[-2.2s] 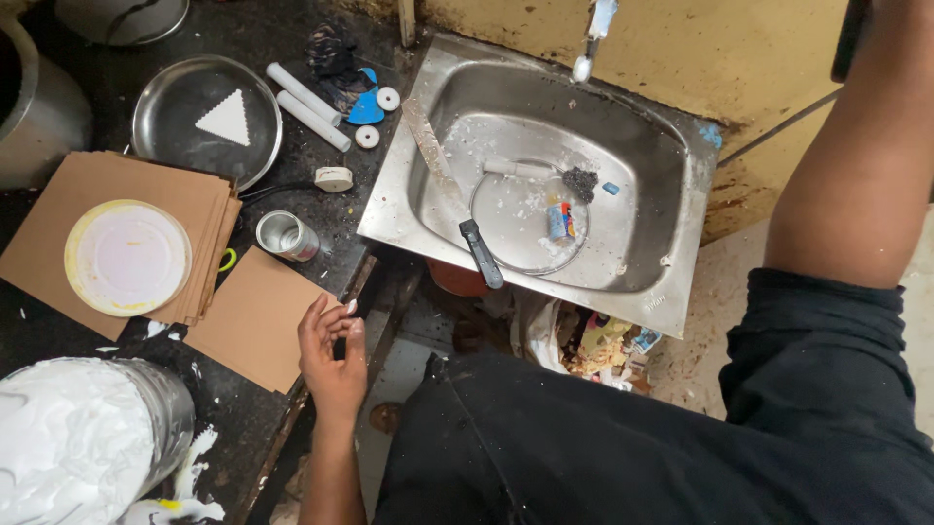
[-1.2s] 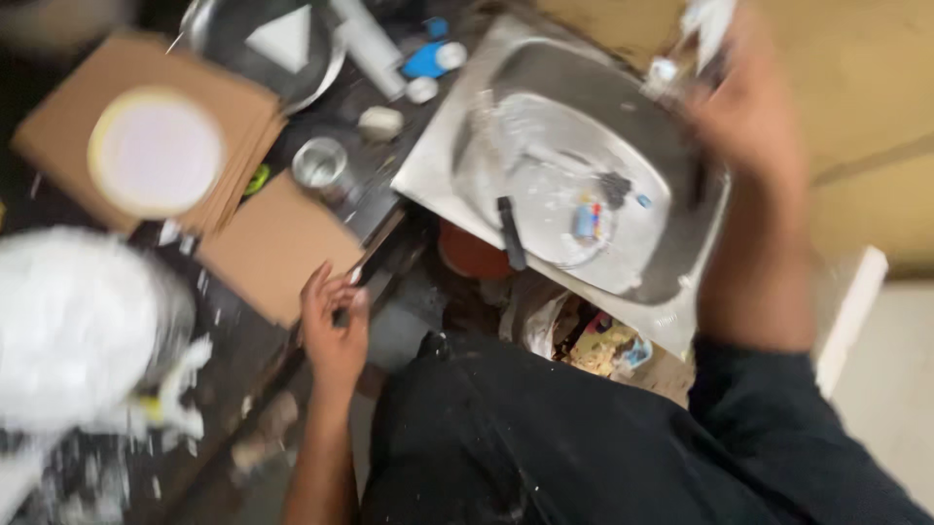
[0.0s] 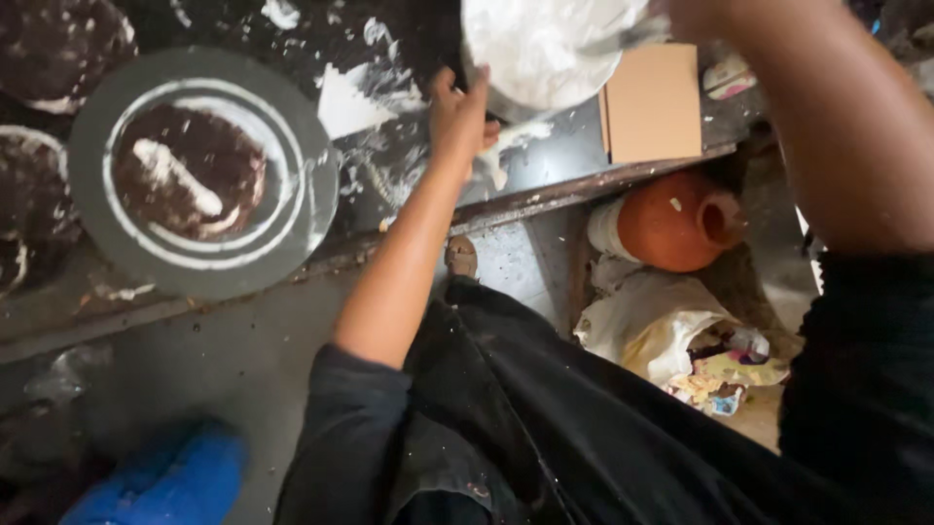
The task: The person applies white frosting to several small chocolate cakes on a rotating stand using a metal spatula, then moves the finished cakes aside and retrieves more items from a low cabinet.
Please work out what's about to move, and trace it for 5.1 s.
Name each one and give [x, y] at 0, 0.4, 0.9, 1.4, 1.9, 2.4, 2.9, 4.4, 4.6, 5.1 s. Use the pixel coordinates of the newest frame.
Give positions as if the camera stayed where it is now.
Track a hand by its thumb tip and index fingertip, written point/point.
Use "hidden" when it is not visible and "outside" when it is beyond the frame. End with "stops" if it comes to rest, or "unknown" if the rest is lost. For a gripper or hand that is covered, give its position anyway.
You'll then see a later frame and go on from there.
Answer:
metal spatula with black handle: [627, 159] [625, 142] [541, 152] [665, 79] [601, 141] [525, 160] [575, 157] [553, 145] [546, 152] [570, 132]
metal tub of white frosting: [543, 51] [570, 65] [791, 91] [791, 91] [569, 78] [708, 77] stops
round grey cake turntable: [201, 172] [201, 172] [201, 172] [201, 172] [201, 172] [436, 145] [432, 138] [393, 135] [385, 135] [429, 118]
small chocolate cake with white frosting: [187, 172] [187, 172] [187, 172] [187, 172] [187, 172] [436, 137] [438, 130] [398, 119] [388, 122] [433, 100]
left hand: [486, 74]/[460, 77] [495, 64]/[480, 63] [457, 209]/[422, 180] [479, 217]/[459, 179] [504, 119]/[503, 105] [400, 214]/[302, 147] [419, 224]/[340, 180] [439, 190]/[351, 156] [414, 206]/[329, 184] [371, 179]/[358, 168]

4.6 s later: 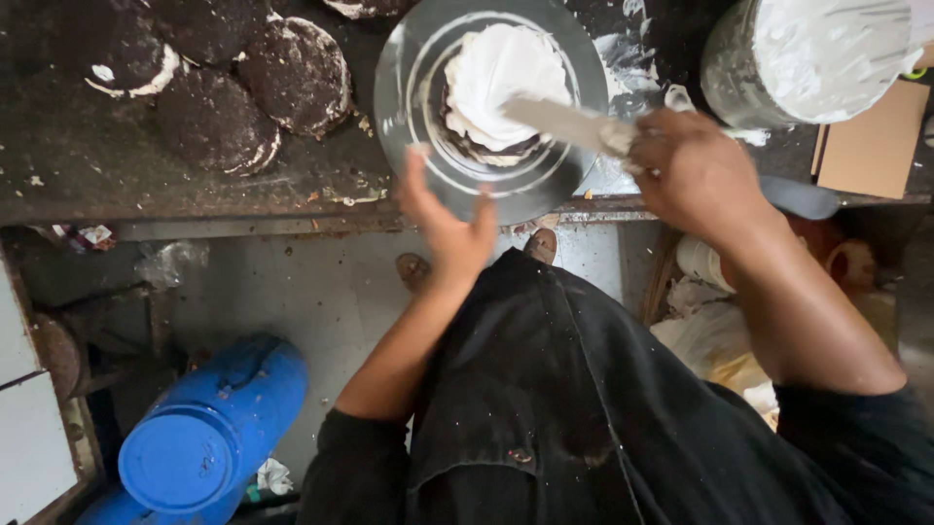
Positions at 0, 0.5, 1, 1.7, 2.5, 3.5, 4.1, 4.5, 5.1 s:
metal spatula with black handle: [620, 140] [654, 121] [626, 158] [591, 199] outside outside [578, 165] [610, 164] [701, 212]
metal tub of white frosting: [814, 61] [814, 61] [814, 61] [814, 61] [655, 95] [657, 49] [750, 59] [763, 50] [717, 42]
round grey cake turntable: [492, 105] [508, 94] [502, 113] [491, 106] [477, 147] stops
small chocolate cake with white frosting: [504, 90] [517, 75] [513, 101] [499, 95] [435, 151] stops
left hand: [481, 183]/[401, 153] [421, 153]/[405, 142] [428, 33]/[402, 14] [426, 214]/[429, 211] [541, 28]/[561, 3] [536, 23]/[535, 20] [591, 48]/[593, 33] [584, 50]/[590, 36] [551, 0]/[536, 13]
right hand: [632, 164]/[632, 153] [646, 168]/[645, 153] [645, 181]/[645, 165] [628, 225]/[622, 206] [713, 22]/outside [639, 101]/[638, 81] [627, 124]/[626, 107] [632, 123]/[635, 105] [722, 242]/[717, 221]

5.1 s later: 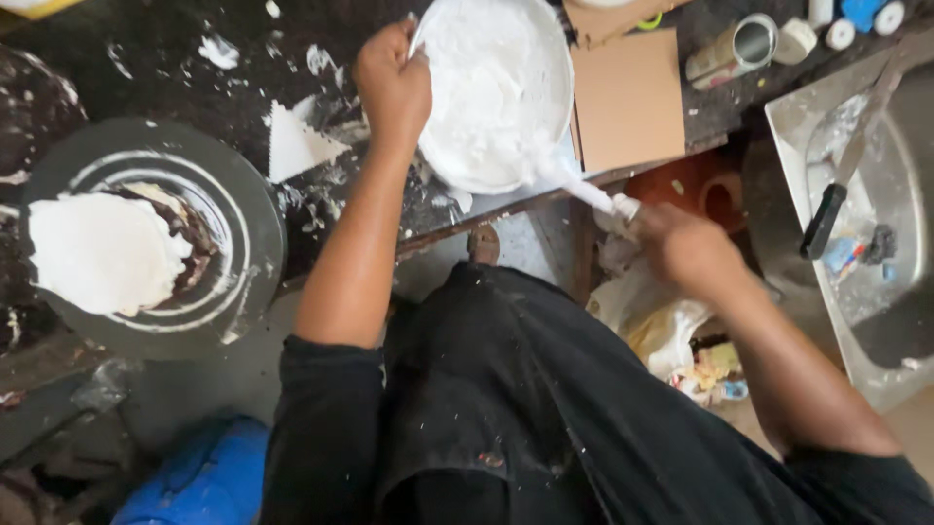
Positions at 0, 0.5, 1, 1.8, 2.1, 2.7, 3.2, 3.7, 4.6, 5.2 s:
metal spatula with black handle: [613, 209] [604, 154] [616, 209] [458, 183] [450, 179] [430, 168] [446, 166] [534, 176] [626, 186] [618, 223]
metal tub of white frosting: [489, 90] [483, 108] [510, 108] [321, 226] [321, 226] [321, 226] [321, 226] [321, 226] [544, 137] [539, 101]
round grey cake turntable: [149, 238] [149, 238] [149, 238] [287, 246] [280, 256] [309, 251] [339, 241] [316, 242] [245, 236] [245, 236]
small chocolate cake with white frosting: [114, 251] [114, 251] [114, 251] [260, 243] [245, 274] [274, 253] [311, 232] [313, 227] [212, 242] [212, 242]
left hand: [417, 49]/[404, 64] [462, 71]/[454, 68] [455, 91]/[448, 92] [437, 272]/[439, 255] [436, 277]/[432, 249] [445, 276]/[445, 254] [434, 269]/[434, 254] [393, 263]/[355, 245] [512, 98]/[518, 80] [497, 142]/[498, 117]
right hand: [638, 234]/[629, 215] [628, 177]/[610, 158] [628, 218]/[602, 209] [493, 203]/[491, 194] [395, 225]/[388, 214] [415, 237]/[414, 227] [417, 259]/[415, 243] [448, 228]/[442, 219] [626, 198]/[619, 195] [633, 226]/[617, 228]

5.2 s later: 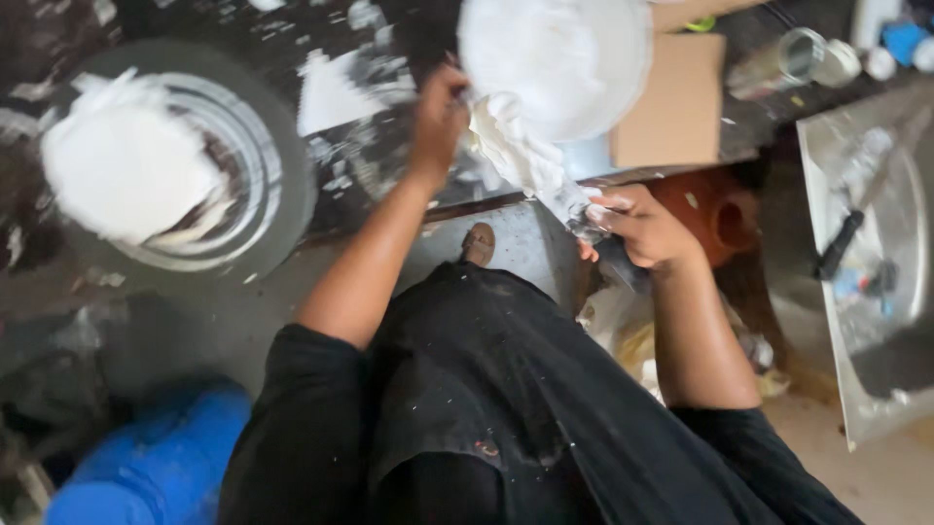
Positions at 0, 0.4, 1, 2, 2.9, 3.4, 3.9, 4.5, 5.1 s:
metal spatula with black handle: [576, 211] [515, 187] [503, 49] [489, 61] hidden hidden [684, 36] [629, 130] [623, 162]
metal tub of white frosting: [555, 61] [556, 93] [556, 93] [556, 93] [556, 93] [556, 93] [556, 93] [667, 59] [710, 76]
round grey cake turntable: [175, 168] [432, 140] [370, 152] [382, 163] [398, 160] [412, 158] [229, 147] stops
small chocolate cake with white frosting: [134, 163] [426, 126] [332, 143] [341, 152] [392, 149] [413, 140] [216, 137] stops
left hand: [459, 114]/[465, 87] [400, 225]/[403, 208] [437, 233]/[437, 204] [424, 233]/[427, 211] [441, 251]/[449, 233] [416, 232]/[423, 216] [407, 197]/[397, 159] [565, 26]/[588, 5] [521, 149]/[525, 115]
right hand: [591, 215]/[574, 216] [547, 234]/[550, 223] [455, 167]/[457, 149] [447, 177]/[444, 165] [449, 141]/[440, 134] [483, 143]/[476, 127] [683, 71]/[698, 51] [636, 137]/[633, 135] [647, 189]/[631, 178]

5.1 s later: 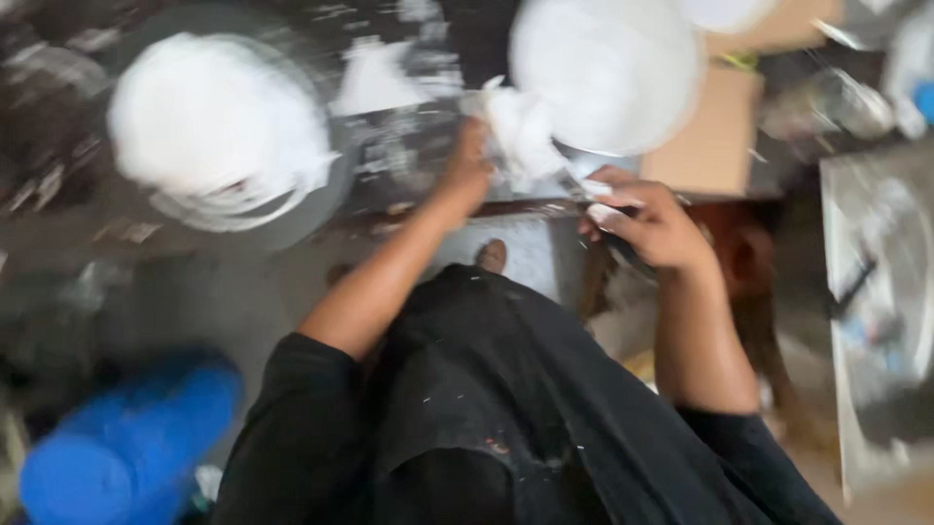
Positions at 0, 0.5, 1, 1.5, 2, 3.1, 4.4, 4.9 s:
metal spatula with black handle: [576, 187] [603, 140] [535, 18] [559, 47] [569, 74] [556, 88] [573, 93] [542, 92]
round grey cake turntable: [226, 131] [499, 125] [475, 116] [494, 136] [489, 147] [489, 143] [483, 144] [473, 140]
small chocolate cake with white frosting: [204, 117] [518, 108] [469, 107] [478, 122] [476, 137] [474, 129] [471, 130] [462, 124]
left hand: [489, 163]/[495, 129] [434, 213]/[438, 191] [442, 211]/[448, 192] [443, 215]/[450, 194] [438, 208]/[446, 194] [435, 217]/[444, 197] [427, 213]/[434, 197] [409, 206]/[417, 188]
right hand: [599, 216]/[584, 204] [612, 165]/[611, 167] [484, 135]/[480, 122] [497, 148]/[493, 142] [498, 176]/[487, 161] [501, 197]/[477, 159] [496, 180]/[485, 154] [459, 163]/[452, 153]

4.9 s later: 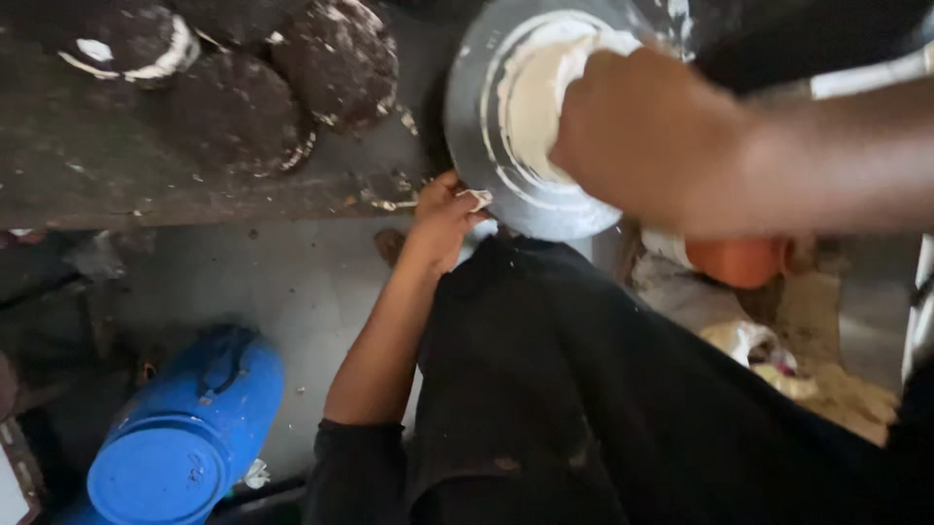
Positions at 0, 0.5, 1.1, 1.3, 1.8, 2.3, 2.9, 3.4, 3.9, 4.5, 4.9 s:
metal spatula with black handle: [759, 58] [738, 84] [716, 39] [730, 28] [722, 57] [762, 56] [733, 49] [708, 44] [736, 32] [756, 50] [748, 49]
round grey cake turntable: [558, 117] [560, 124] [550, 112] [551, 106] [544, 118] [558, 116] [559, 113] [535, 110] [540, 104] [538, 104] [552, 118]
small chocolate cake with white frosting: [547, 99] [545, 112] [527, 94] [537, 84] [528, 99] [536, 101] [531, 103] [517, 87] [526, 86] [530, 90] [544, 97]
left hand: [482, 191]/[486, 171] [482, 204]/[486, 186] [464, 167]/[471, 156] [478, 191]/[483, 170] [458, 148]/[460, 124] [488, 200]/[493, 178] [499, 209]/[499, 188] [459, 180]/[462, 167] [447, 127]/[458, 109] [429, 105]/[448, 94] [448, 138]/[461, 118]
right hand: [631, 141]/[616, 131] [647, 168]/[622, 138] [632, 153]/[615, 133] [628, 145]/[612, 133] [630, 157]/[611, 147] [620, 102]/[627, 99] [633, 118]/[620, 104] [630, 156]/[614, 138] [637, 146]/[619, 131] [643, 153]/[625, 138] [653, 146]/[632, 136]

